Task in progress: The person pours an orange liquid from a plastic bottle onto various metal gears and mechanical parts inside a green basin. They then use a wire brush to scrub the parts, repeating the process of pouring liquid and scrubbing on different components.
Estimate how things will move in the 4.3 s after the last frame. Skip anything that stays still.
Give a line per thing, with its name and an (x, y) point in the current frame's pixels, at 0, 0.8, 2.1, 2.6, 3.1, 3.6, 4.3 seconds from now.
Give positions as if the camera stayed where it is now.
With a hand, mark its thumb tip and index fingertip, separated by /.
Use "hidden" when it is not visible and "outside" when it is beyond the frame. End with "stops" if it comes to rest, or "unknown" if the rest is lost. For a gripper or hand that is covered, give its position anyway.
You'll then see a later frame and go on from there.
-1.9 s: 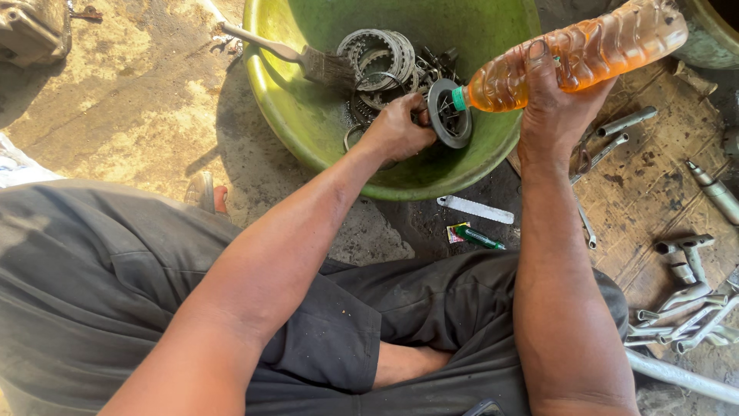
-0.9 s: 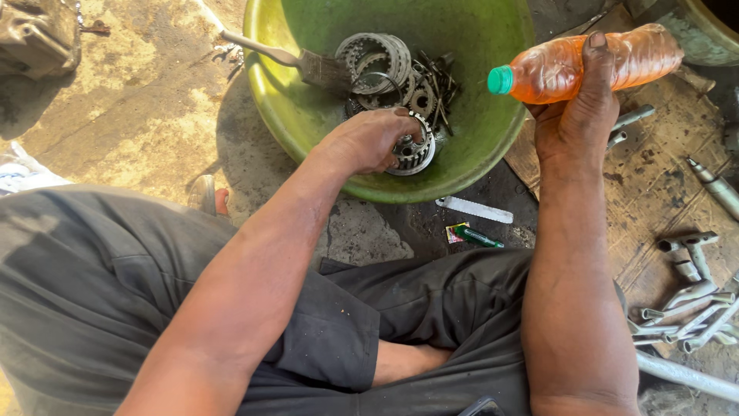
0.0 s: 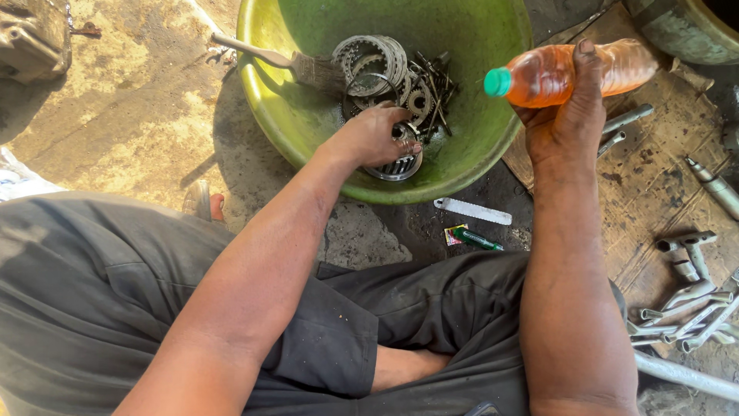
plastic bottle of orange liquid with green cap: (574, 73) (573, 72) (567, 60) (577, 58) (577, 57) (579, 58) (598, 57)
splined metal clutch hub: (393, 150) (378, 102) (413, 106) (412, 112) (407, 104) (407, 90) (402, 97)
left hand: (420, 150)/(408, 114) (386, 74)/(371, 69) (408, 75)/(418, 90) (414, 87)/(416, 83) (416, 87)/(414, 78) (385, 53)/(398, 76) (399, 65)/(400, 71)
right hand: (587, 47)/(566, 52) (606, 44)/(573, 51) (568, 39)/(556, 43) (583, 33)/(568, 36) (576, 34)/(571, 37) (577, 34)/(583, 31) (587, 38)/(609, 36)

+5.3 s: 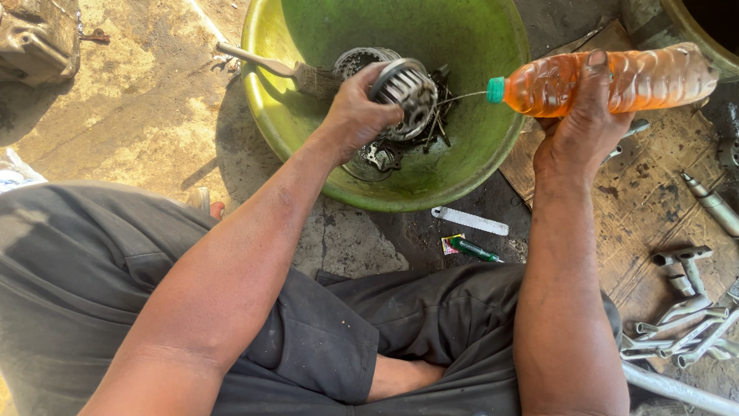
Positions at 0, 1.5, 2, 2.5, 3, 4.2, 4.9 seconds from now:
plastic bottle of orange liquid with green cap: (603, 82) (584, 80) (574, 81) (582, 82) (593, 82) (588, 75) (582, 76)
splined metal clutch hub: (404, 98) (411, 125) (409, 119) (402, 113) (394, 117) (401, 143) (410, 136)
left hand: (402, 116)/(401, 70) (409, 115)/(392, 89) (399, 113)/(385, 85) (372, 106)/(369, 91) (365, 102)/(380, 89) (406, 95)/(404, 120) (420, 118)/(413, 106)
right hand: (590, 68)/(617, 66) (559, 68)/(604, 58) (547, 71)/(599, 62) (553, 68)/(604, 60) (561, 71)/(627, 69) (556, 68)/(611, 51) (548, 73)/(605, 53)

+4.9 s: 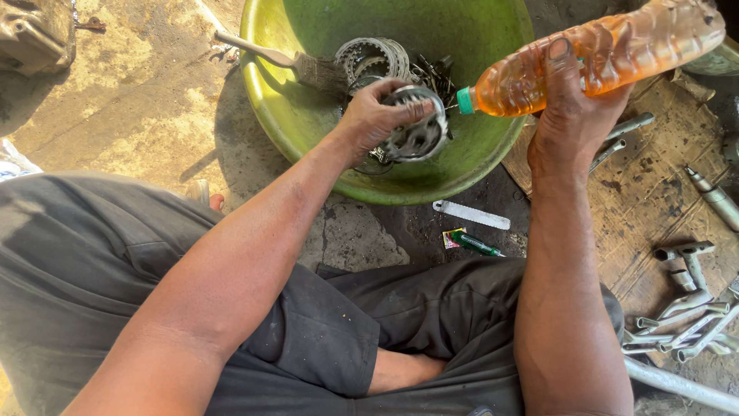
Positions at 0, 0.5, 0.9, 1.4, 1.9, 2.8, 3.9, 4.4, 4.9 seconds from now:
plastic bottle of orange liquid with green cap: (592, 61) (614, 61) (597, 73) (618, 70) (628, 64) (618, 61) (613, 57) (622, 57) (627, 54)
splined metal clutch hub: (412, 125) (413, 123) (426, 103) (419, 77) (429, 110) (431, 121) (423, 92) (415, 84) (404, 88)
left hand: (423, 107)/(416, 95) (406, 95)/(411, 100) (395, 66)/(432, 98) (410, 79)/(419, 80) (381, 74)/(448, 116) (402, 73)/(450, 113) (381, 78)/(422, 48) (404, 74)/(417, 40) (378, 45)/(425, 84)
right hand: (558, 58)/(617, 37) (587, 53)/(636, 42) (635, 53)/(600, 47) (631, 51)/(612, 44) (622, 51)/(653, 46) (605, 51)/(629, 34) (586, 48)/(629, 20) (595, 48)/(655, 38) (597, 43)/(669, 33)

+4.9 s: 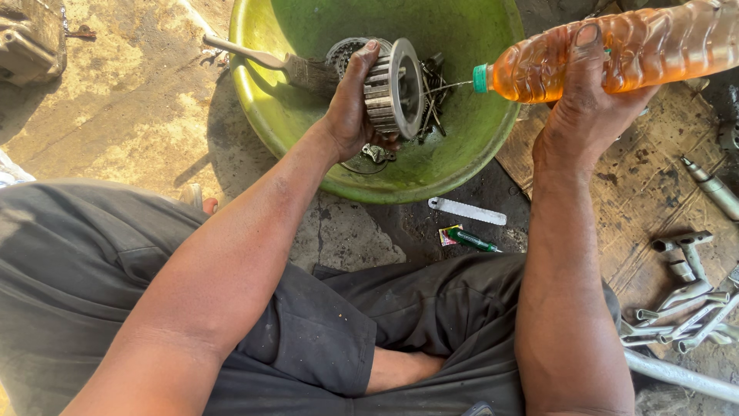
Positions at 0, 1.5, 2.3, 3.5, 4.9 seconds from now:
splined metal clutch hub: (394, 90) (404, 103) (421, 123) (405, 93) (400, 94)
left hand: (367, 48)/(414, 85) (373, 66)/(426, 114) (394, 85)/(437, 100) (369, 61)/(409, 41) (357, 59)/(415, 83)
right hand: (581, 43)/(653, 32) (580, 46)/(658, 32) (603, 51)/(682, 32) (559, 49)/(619, 14) (573, 55)/(644, 30)

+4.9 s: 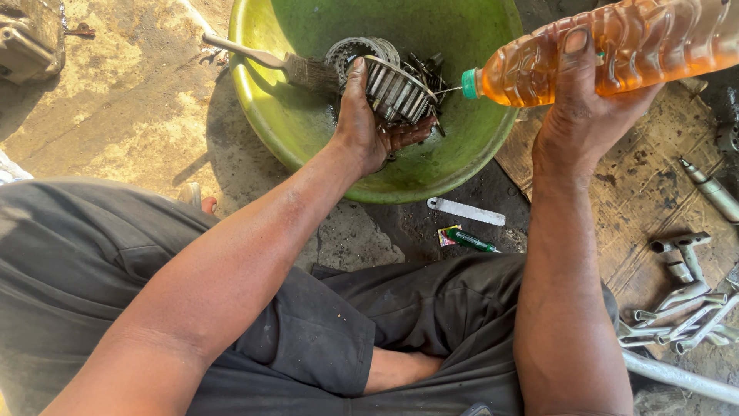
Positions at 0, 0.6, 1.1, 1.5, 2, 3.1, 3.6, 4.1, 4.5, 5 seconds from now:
plastic bottle of orange liquid with green cap: (607, 52) (608, 52) (599, 54) (600, 55) (615, 53) (609, 56) (608, 56) (611, 58) (624, 70) (588, 91)
splined metal clutch hub: (400, 92) (408, 97) (414, 133) (420, 151) (404, 111) (414, 103) (408, 95) (403, 84) (413, 59) (329, 40)
left hand: (356, 58)/(414, 82) (383, 66)/(417, 80) (403, 85)/(427, 91) (419, 105)/(436, 114) (374, 75)/(431, 90) (387, 79)/(414, 89) (374, 78)/(408, 84) (368, 64)/(415, 77) (386, 49)/(418, 53) (320, 35)/(306, 31)
right hand: (572, 54)/(642, 29) (589, 48)/(661, 25) (566, 54)/(648, 14) (553, 54)/(654, 15) (595, 44)/(668, 18) (590, 47)/(638, 16) (579, 54)/(656, 23) (589, 56)/(640, 32) (676, 66)/(634, 45) (607, 84)/(589, 73)

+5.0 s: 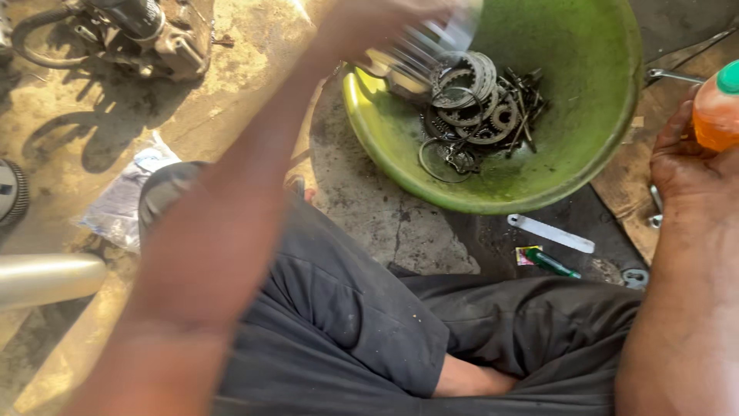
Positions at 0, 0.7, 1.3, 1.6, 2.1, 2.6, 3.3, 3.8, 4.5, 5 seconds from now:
plastic bottle of orange liquid with green cap: (718, 110) (698, 124) (707, 155) (717, 152) (722, 151) (706, 154) (558, 246) (550, 239) stops
wooden-handled brush: (390, 76) (390, 76) (390, 76) (390, 65) (403, 76) (410, 77) (423, 84) (495, 94) (655, 89) (642, 90)
stack of toothed clutch plates: (464, 82) (464, 82) (464, 82) (464, 82) (464, 82) (464, 82) (464, 82) (464, 82) (464, 82) (443, 49)
left hand: (419, 39)/(403, 35) (338, 48)/(330, 34) (444, 80)/(458, 60) (416, 75)/(433, 52) (407, 84)/(412, 71) (418, 87)/(418, 72) (437, 94)/(443, 71) (492, 68)/(502, 73) (485, 122)/(513, 96) (441, 94)/(446, 92)
right hand: outside/(720, 91) outside/(693, 100) (719, 149)/(690, 135) (727, 144)/(703, 132) (722, 155)/(685, 136) (713, 143)/(676, 136) (526, 239)/(552, 219) (526, 172)/(574, 111) (614, 80)/(602, 84) (595, 85)/(587, 91)

